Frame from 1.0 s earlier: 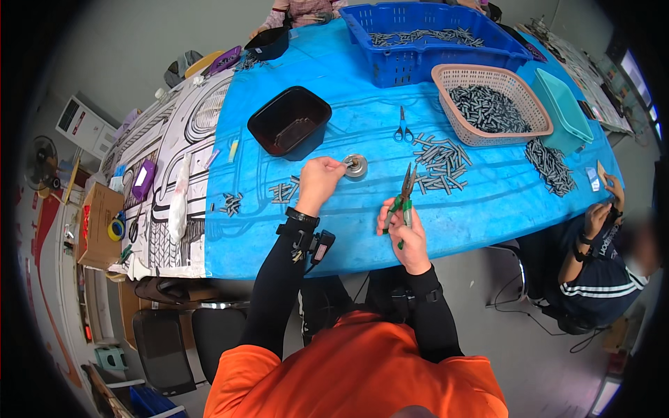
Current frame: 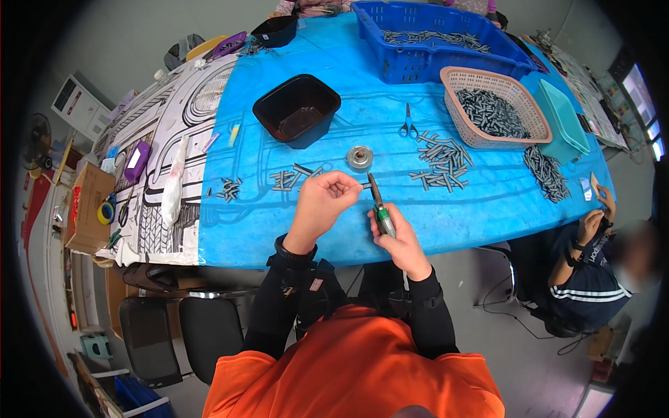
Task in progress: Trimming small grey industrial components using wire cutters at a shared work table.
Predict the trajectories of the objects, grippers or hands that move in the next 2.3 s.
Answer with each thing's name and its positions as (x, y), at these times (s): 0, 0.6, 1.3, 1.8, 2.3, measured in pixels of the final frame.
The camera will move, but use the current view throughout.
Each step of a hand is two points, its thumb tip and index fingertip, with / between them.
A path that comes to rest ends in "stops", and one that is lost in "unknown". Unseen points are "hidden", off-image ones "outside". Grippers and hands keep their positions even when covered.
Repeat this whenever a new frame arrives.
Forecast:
green-handled wire cutters: (380, 209) (380, 209) (405, 210) (383, 221) (394, 199)
left hand: (359, 189)/(358, 189) (357, 195)/(358, 194) (238, 180)/(228, 176) (369, 240)/(367, 212) (327, 222)/(324, 237)
right hand: (378, 237)/(373, 217) (376, 238)/(370, 216) (398, 236)/(390, 207) (377, 274)/(363, 237) (383, 242)/(375, 208)

